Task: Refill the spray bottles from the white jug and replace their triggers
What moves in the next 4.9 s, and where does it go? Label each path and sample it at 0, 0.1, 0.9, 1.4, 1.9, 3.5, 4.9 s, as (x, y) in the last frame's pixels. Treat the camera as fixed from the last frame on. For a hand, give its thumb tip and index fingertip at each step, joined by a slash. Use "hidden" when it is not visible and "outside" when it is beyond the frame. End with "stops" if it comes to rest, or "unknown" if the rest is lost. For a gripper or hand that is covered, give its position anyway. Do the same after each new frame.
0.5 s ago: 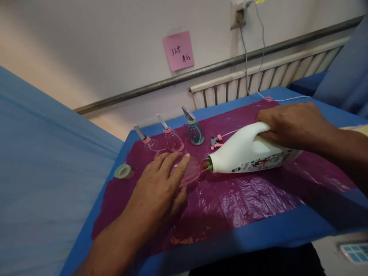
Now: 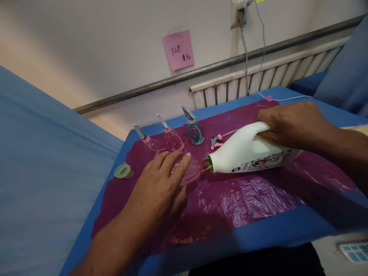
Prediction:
white jug with green spout: (256, 150) (256, 150) (256, 148) (255, 147) (258, 146) (303, 133) hidden
clear pink spray bottle: (189, 169) (189, 169) (192, 165) (201, 160) hidden (202, 164) (206, 169)
left hand: (180, 182)/(190, 158) (181, 182)/(190, 157) (178, 173)/(194, 152) (184, 160)/(204, 147) (190, 156)/(210, 146) (208, 172)/(194, 151) (213, 176)/(203, 155)
right hand: (259, 130)/(265, 127) (259, 130)/(265, 127) (258, 128)/(265, 124) (258, 127)/(266, 124) (261, 125)/(266, 122) (275, 165)/(268, 157) unknown

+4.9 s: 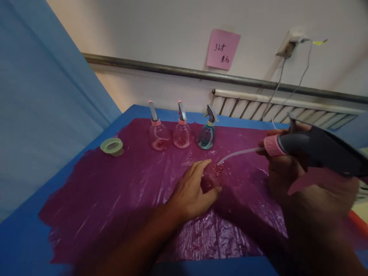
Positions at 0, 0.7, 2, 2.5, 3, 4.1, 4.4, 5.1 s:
clear pink spray bottle: (212, 177) (215, 178) (214, 181) (216, 184) (217, 183) stops
pink and grey spray trigger: hidden (246, 161) (228, 168) (223, 165) (223, 165) (221, 164) (222, 165) (221, 159)
left hand: (218, 188)/(212, 161) (219, 190)/(215, 160) (222, 192)/(220, 168) (220, 192)/(223, 162) (222, 190)/(223, 161) (217, 191)/(224, 164) (217, 192)/(224, 162) (218, 192)/(217, 167)

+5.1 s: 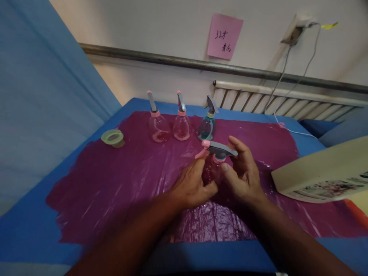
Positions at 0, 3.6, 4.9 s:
white jug with green spout: (325, 173) outside (304, 158)
pink and grey spray trigger: (218, 150) (226, 143) (226, 143)
left hand: (215, 182)/(215, 158) (164, 217)/(167, 197) (64, 205)/(74, 211)
right hand: (221, 164)/(229, 140) outside unknown

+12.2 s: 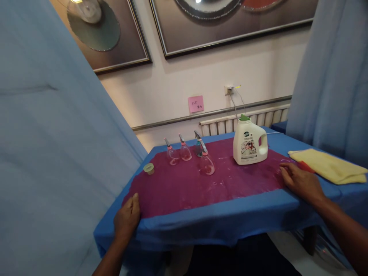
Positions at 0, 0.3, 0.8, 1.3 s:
left hand: (137, 196)/(138, 208) (136, 196)/(138, 207) (132, 197)/(136, 201) (135, 203)/(140, 201)

